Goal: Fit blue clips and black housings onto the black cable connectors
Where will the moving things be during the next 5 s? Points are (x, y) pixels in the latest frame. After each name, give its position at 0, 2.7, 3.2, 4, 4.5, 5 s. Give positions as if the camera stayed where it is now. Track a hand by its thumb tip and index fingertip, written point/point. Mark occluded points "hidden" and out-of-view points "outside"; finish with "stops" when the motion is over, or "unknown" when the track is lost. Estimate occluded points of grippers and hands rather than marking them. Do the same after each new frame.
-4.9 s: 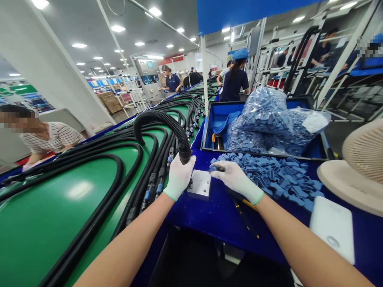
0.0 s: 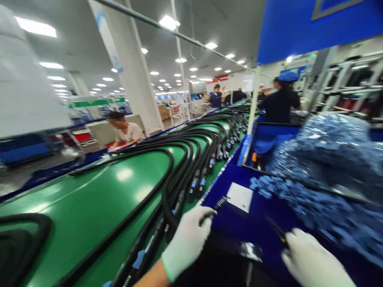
black corrugated hose with connector: (180, 167) (184, 163) (183, 167) (181, 151) (211, 126) hidden
yellow and black pliers: (279, 233) (287, 233) stops
left hand: (211, 221)/(218, 216) (264, 250)/(265, 233) (258, 263)/(259, 225) (205, 193)/(205, 191) (239, 164)/(236, 163) unknown

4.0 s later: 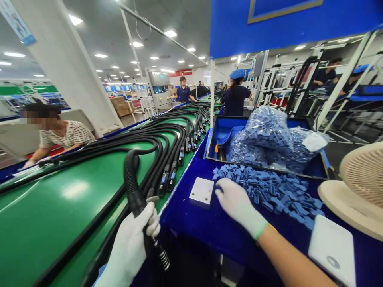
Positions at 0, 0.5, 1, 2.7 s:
black corrugated hose with connector: (133, 155) (167, 122) hidden (156, 152)
black corrugated hose with connector: (123, 187) (123, 187) (123, 187) (136, 165)
left hand: (158, 203)/(159, 199) (194, 162)/(193, 160) unknown
right hand: (218, 196)/(215, 195) (229, 180)/(227, 177) (221, 176)/(221, 178) unknown

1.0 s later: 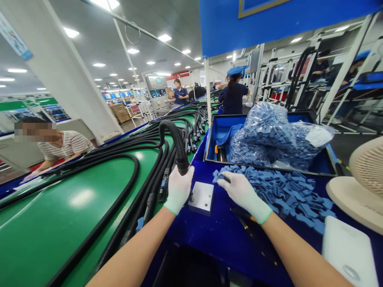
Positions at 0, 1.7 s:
black corrugated hose with connector: (137, 164) (132, 171)

